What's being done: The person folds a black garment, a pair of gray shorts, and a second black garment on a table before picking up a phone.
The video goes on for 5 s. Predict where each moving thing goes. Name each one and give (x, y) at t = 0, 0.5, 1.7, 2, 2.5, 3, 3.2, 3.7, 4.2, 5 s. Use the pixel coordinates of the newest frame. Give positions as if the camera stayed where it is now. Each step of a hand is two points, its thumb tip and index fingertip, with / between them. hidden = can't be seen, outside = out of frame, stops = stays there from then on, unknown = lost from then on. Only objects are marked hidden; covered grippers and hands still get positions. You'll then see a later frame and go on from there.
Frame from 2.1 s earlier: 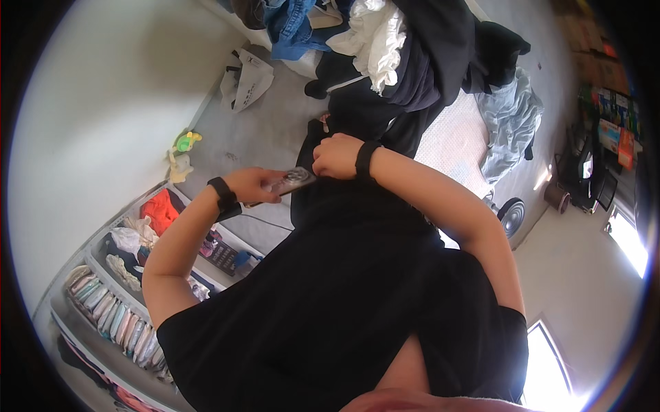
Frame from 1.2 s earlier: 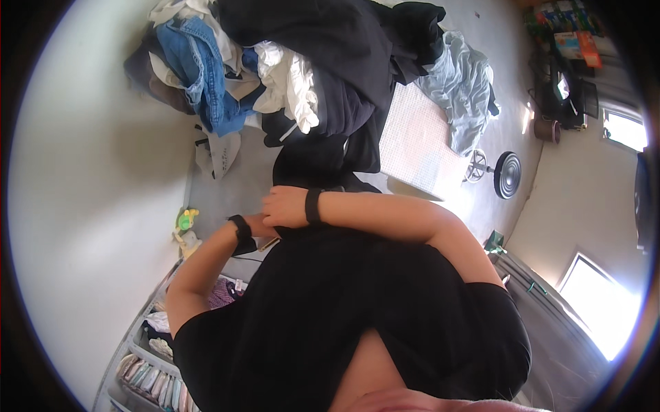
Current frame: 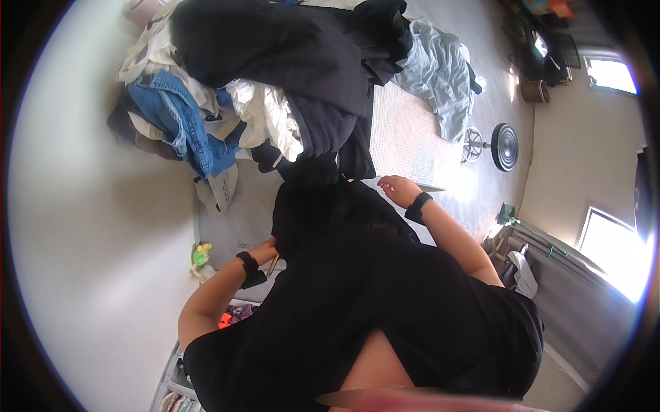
large smooth black garment: (284, 49) (284, 49) (284, 49) (284, 46) (318, 25) (410, 97) (416, 100) (414, 103) (418, 131) (570, 95)
left hand: (292, 242)/(290, 230) (278, 226)/(277, 219) (244, 209)/(248, 205) (217, 165)/(224, 164) (301, 112)/(310, 113) (393, 127)/(395, 130) (372, 122)/(372, 120) (368, 121)/(365, 101) (386, 113)/(361, 77) outside
right hand: (388, 182)/(383, 181) (388, 181)/(383, 179) (372, 137)/(367, 134) (372, 72)/(379, 58) (391, 68)/(390, 56) (462, 131)/(464, 123) (423, 119)/(434, 99) (409, 155)/(402, 152) (446, 182)/(446, 173) (586, 108)/(588, 99)

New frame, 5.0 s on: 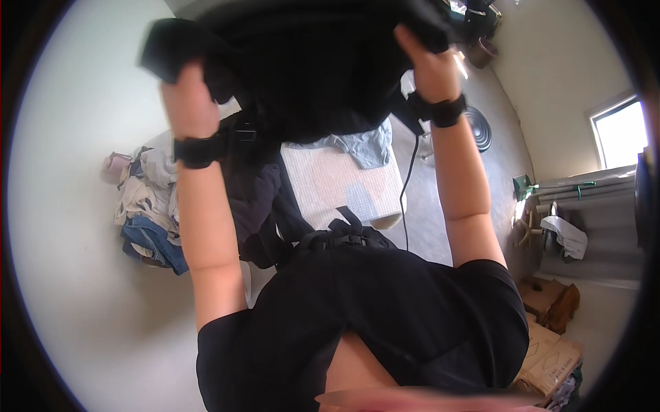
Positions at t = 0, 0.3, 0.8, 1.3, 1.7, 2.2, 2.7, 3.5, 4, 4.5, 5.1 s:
large smooth black garment: (309, 67) (320, 92) (333, 160) (343, 146) (343, 146) (341, 146) (345, 140) (334, 162) (312, 148) (307, 180) (321, 182)
left hand: (203, 61)/(204, 49) (215, 135)/(210, 119) (273, 179)/(270, 164) (237, 124)/(236, 117) (257, 122)/(260, 120) (283, 159)/(286, 160) (305, 143)/(299, 135) (315, 134)/(316, 114) (243, 139)/(240, 110) (235, 157)/(237, 153) (302, 167)/(297, 167)
right hand: (401, 35)/(401, 23) (405, 64)/(411, 50) (366, 190)/(380, 186) (271, 212)/(270, 206) (283, 204)/(287, 207) (374, 150)/(377, 148) (327, 204)/(317, 199) (387, 126)/(404, 118) (354, 130)/(350, 108) (381, 117)/(373, 118) (335, 157)/(329, 149)

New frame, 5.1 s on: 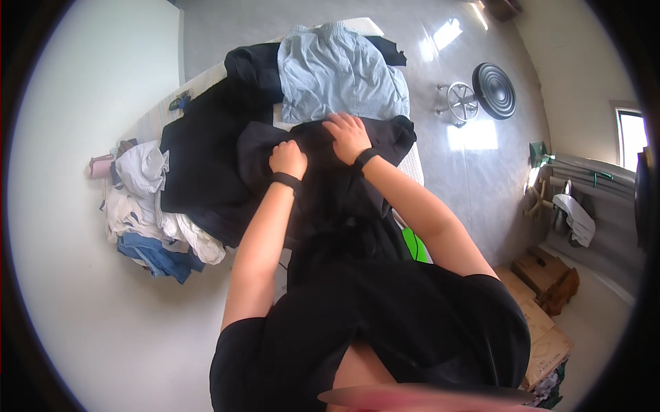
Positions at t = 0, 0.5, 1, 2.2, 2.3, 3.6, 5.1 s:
large smooth black garment: (325, 170) (321, 158) (327, 151) (333, 143) (338, 143) (315, 180) (333, 116)
left hand: (302, 145)/(296, 145) (260, 145)/(262, 140) (263, 133)/(265, 124) (288, 205)/(273, 195) (285, 205)/(273, 198) (274, 262)/(273, 253) (287, 173)/(278, 164)
right hand: (340, 132)/(332, 122) (387, 104)/(382, 94) (404, 84)/(397, 66) (418, 171)/(416, 166) (425, 171)/(422, 168) (329, 55)/(332, 56) (425, 113)/(422, 114)

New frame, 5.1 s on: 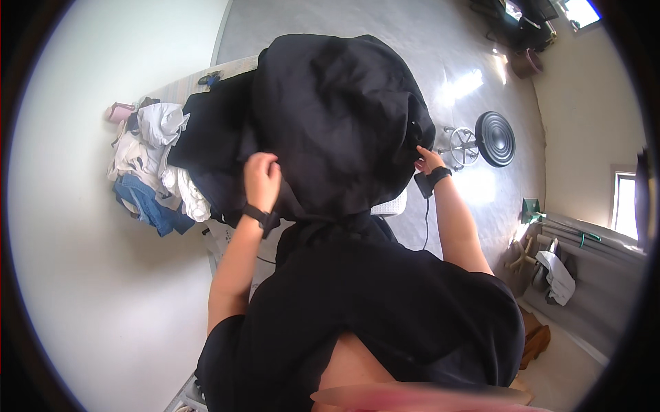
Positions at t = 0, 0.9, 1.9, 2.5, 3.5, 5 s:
large smooth black garment: (335, 124) (327, 106) (325, 100) (320, 123) (318, 115) (333, 130)
left hand: (284, 163)/(278, 153) (192, 111)/(175, 107) (160, 133)/(163, 134) (254, 177)/(246, 160) (268, 181)/(264, 184) (309, 212)/(326, 198)
right hand: (421, 142)/(419, 143) (408, 160)/(407, 154) (413, 158)/(411, 162) (390, 154)/(395, 160) (398, 126)/(404, 118) (455, 135)/(449, 125)

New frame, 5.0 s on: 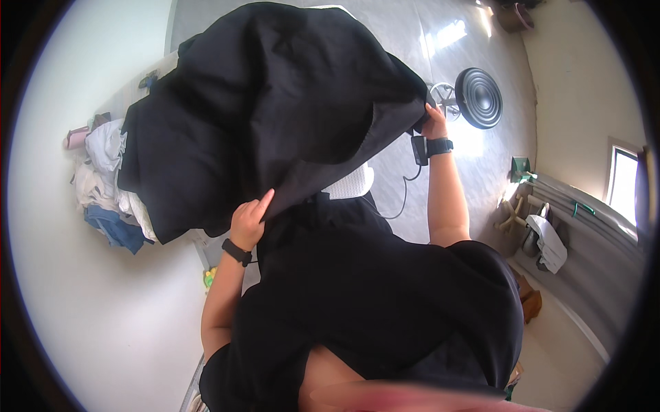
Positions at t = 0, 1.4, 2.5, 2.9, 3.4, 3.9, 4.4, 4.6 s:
large smooth black garment: (278, 113) (281, 107) (247, 114) (222, 113) (198, 132) (240, 114) (268, 112) (269, 111)
matte black garment: (131, 149) (131, 149) (131, 149) (131, 149) (111, 149) (137, 143) (127, 144) (127, 144)
dark navy garment: (159, 189) (159, 189) (159, 189) (159, 189) (113, 197) (138, 193) (131, 193) (139, 191)
white ruffled garment: (136, 211) (136, 211) (136, 211) (139, 200) (80, 185) (96, 173) (98, 148) (98, 148)
pale gray-white shirt: (105, 146) (105, 146) (105, 146) (105, 146) (104, 109) (116, 103) stops
left hand: (262, 210)/(277, 194) (263, 192)/(266, 187) (177, 191)/(139, 188) (174, 192)/(165, 190) (105, 194)/(100, 188) (125, 188)/(111, 182) (161, 220)/(139, 211) (179, 202)/(161, 195)
right hand: (429, 102)/(421, 89) (453, 102)/(452, 91) (215, 210)/(204, 172) (191, 172)/(193, 131) (153, 167)/(164, 160) (192, 174)/(199, 158) (274, 159)/(284, 142) (309, 170)/(317, 160)

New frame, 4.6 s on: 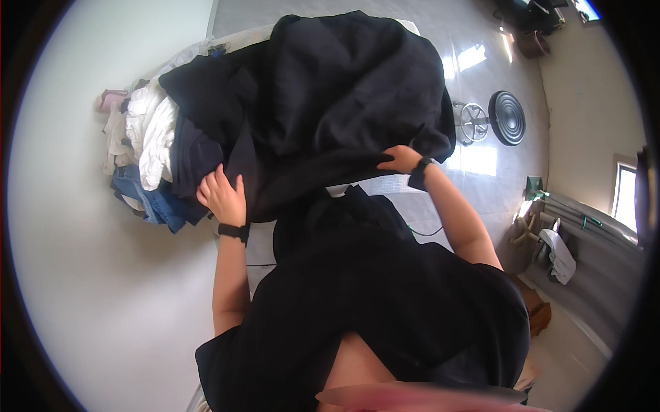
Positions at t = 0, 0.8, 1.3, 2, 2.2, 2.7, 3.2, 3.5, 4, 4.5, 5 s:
large smooth black garment: (345, 103) (352, 113) (357, 113) (351, 104) (354, 100) (348, 104) (349, 110) (348, 105) (340, 104) (341, 104) (337, 93)
matte black garment: (206, 91) (206, 91) (261, 97) (181, 100) (138, 141) (165, 145) (169, 154) (160, 143) (143, 91) (147, 99) (144, 118)
dark navy garment: (196, 154) (204, 138) (204, 138) (217, 163) (208, 153) (231, 143) (246, 121) (228, 159) (181, 159) (188, 155) (204, 142)
left hand: (243, 174)/(224, 163) (288, 191)/(283, 177) (307, 106)/(300, 92) (139, 126)/(139, 117) (95, 169)/(92, 159) (133, 177)/(125, 174) (235, 134)/(233, 107) (206, 127)/(197, 118) (127, 130)/(122, 133) (128, 128)/(122, 129) (190, 183)/(168, 149)
right hand: (382, 162)/(386, 155) (424, 165)/(422, 149) (431, 176)/(430, 162) (416, 171)/(417, 160) (415, 169)/(417, 159) (414, 166)/(415, 154) (417, 168)/(417, 157) (414, 166)/(414, 156) (409, 168)/(411, 158) (404, 166)/(406, 156) (257, 147)/(258, 110)

